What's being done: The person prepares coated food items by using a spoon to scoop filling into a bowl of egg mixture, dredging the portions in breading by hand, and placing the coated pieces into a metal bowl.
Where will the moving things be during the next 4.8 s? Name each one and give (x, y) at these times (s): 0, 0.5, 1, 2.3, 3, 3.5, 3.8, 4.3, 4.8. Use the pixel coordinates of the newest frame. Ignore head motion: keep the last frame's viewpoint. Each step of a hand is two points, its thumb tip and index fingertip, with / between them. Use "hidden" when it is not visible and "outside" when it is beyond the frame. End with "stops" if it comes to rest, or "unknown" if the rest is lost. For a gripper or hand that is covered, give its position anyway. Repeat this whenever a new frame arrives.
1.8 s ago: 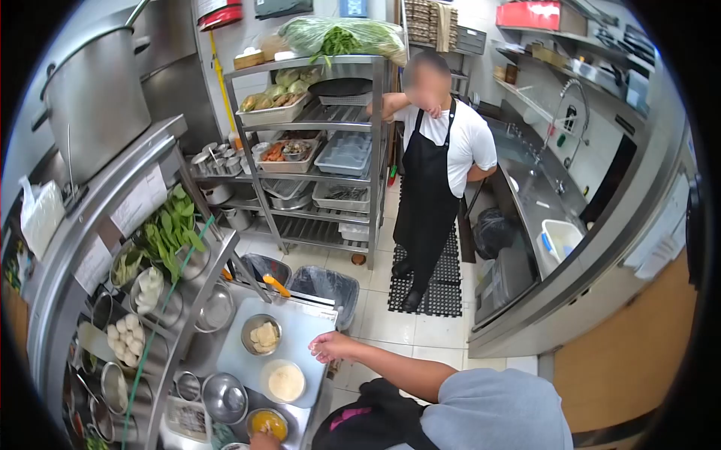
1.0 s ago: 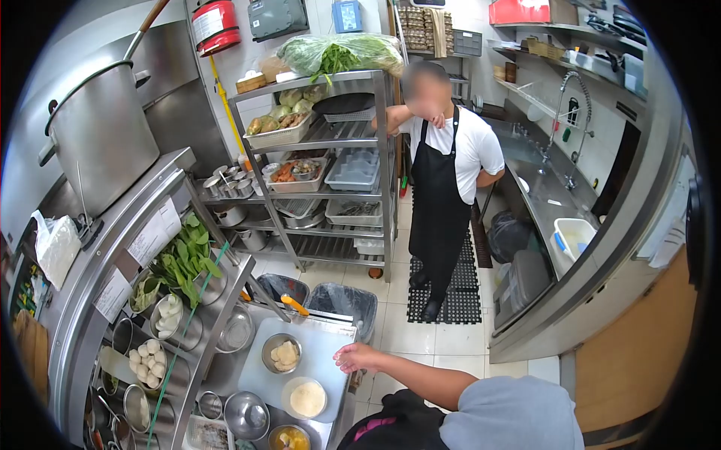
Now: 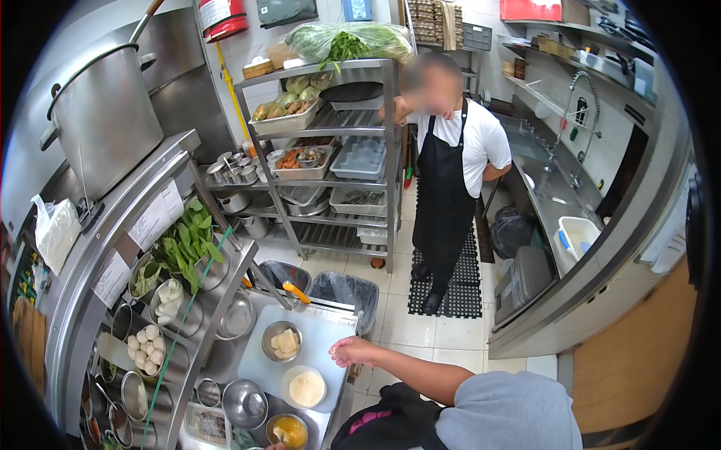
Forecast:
left hand: (279, 443)/(277, 446) (273, 441)/(274, 443) (277, 432)/(273, 436) stops
right hand: (332, 350)/(329, 350) (330, 350)/(328, 350) (327, 351)/(324, 352) (337, 347)/(334, 348) (337, 349)/(334, 349) (341, 325)/(338, 327) (345, 310)/(341, 310) (350, 296)/(344, 295) (344, 316)/(339, 315)

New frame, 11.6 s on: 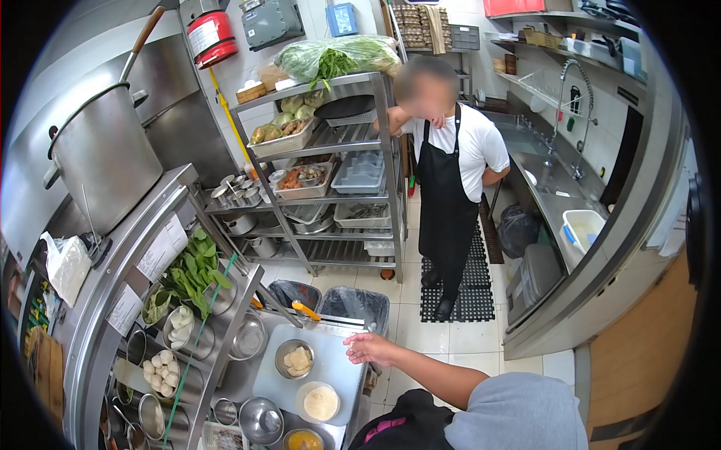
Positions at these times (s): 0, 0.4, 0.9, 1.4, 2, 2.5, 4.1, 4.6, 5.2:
small metal tongs: hidden hidden hidden (303, 448) outside outside stops
piece of raw meat: hidden hidden hidden (303, 441) (305, 444) (290, 446) stops

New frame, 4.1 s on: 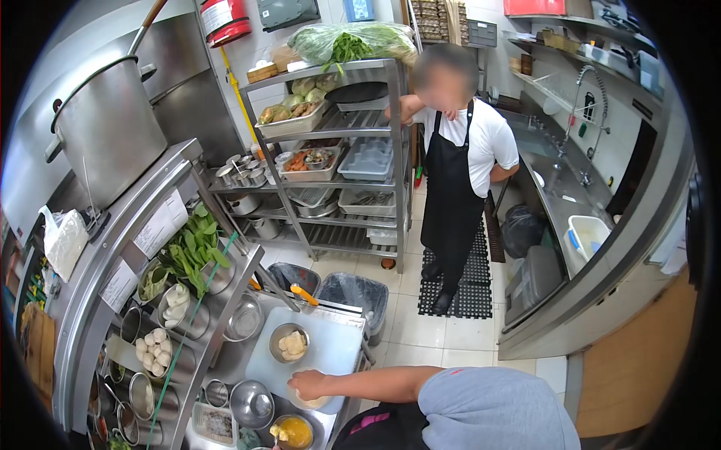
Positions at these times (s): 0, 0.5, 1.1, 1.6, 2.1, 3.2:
small metal tongs: (276, 441) (275, 438) (279, 441) (278, 439) (272, 445) (276, 418)
piece of raw meat: (278, 432) (278, 428) (282, 430) (282, 430) (275, 431) (283, 399)
left hand: (276, 448)/(272, 449) (273, 446)/(272, 447) (277, 448)/(275, 447) (277, 446)/(275, 443) (273, 449)/(271, 448) (276, 417)/(274, 418)
right hand: (303, 391)/(296, 384) (302, 395)/(295, 388) (311, 358)/(304, 339) (359, 307)/(348, 285) (337, 346)/(329, 343) (333, 342)/(325, 343)

